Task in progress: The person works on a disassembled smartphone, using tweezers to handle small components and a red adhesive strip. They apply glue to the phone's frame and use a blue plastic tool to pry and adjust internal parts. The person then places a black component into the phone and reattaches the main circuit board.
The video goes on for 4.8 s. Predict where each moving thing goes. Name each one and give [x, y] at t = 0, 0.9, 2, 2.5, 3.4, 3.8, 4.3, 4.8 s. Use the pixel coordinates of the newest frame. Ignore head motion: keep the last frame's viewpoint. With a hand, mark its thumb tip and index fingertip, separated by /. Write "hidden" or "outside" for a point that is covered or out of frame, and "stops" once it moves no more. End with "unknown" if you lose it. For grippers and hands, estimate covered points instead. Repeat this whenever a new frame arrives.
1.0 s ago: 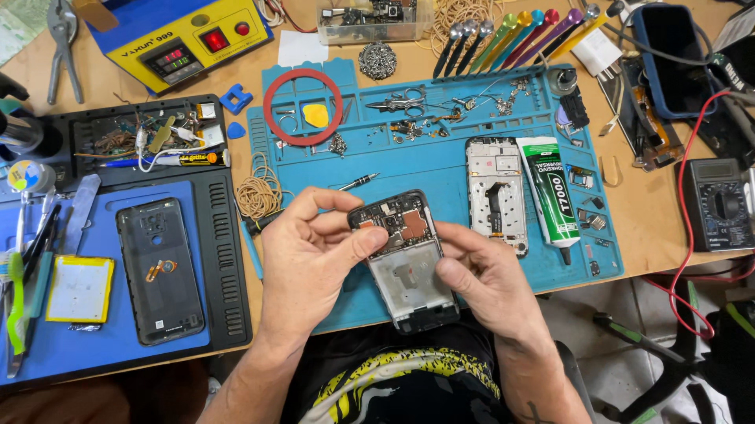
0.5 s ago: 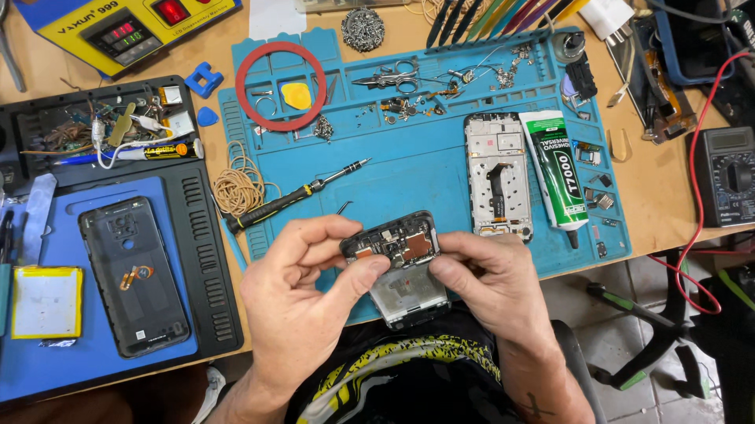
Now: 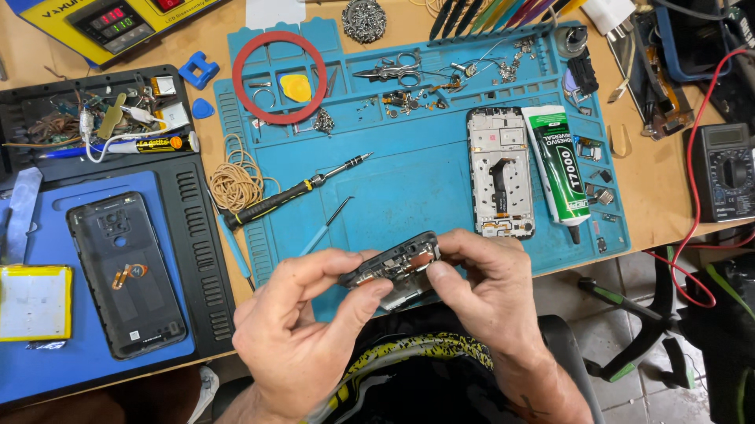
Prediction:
black smartphone with exposed circuit board: [395, 270] [399, 282] [400, 293] [405, 301] [407, 304] stops
left hand: [385, 283]/[351, 260] [391, 297]/[356, 281] [392, 311]/[356, 302] [396, 318]/[360, 310] [395, 322]/[362, 314] stops
right hand: [435, 265]/[417, 264] [437, 271]/[421, 264] [436, 273]/[419, 275] stops

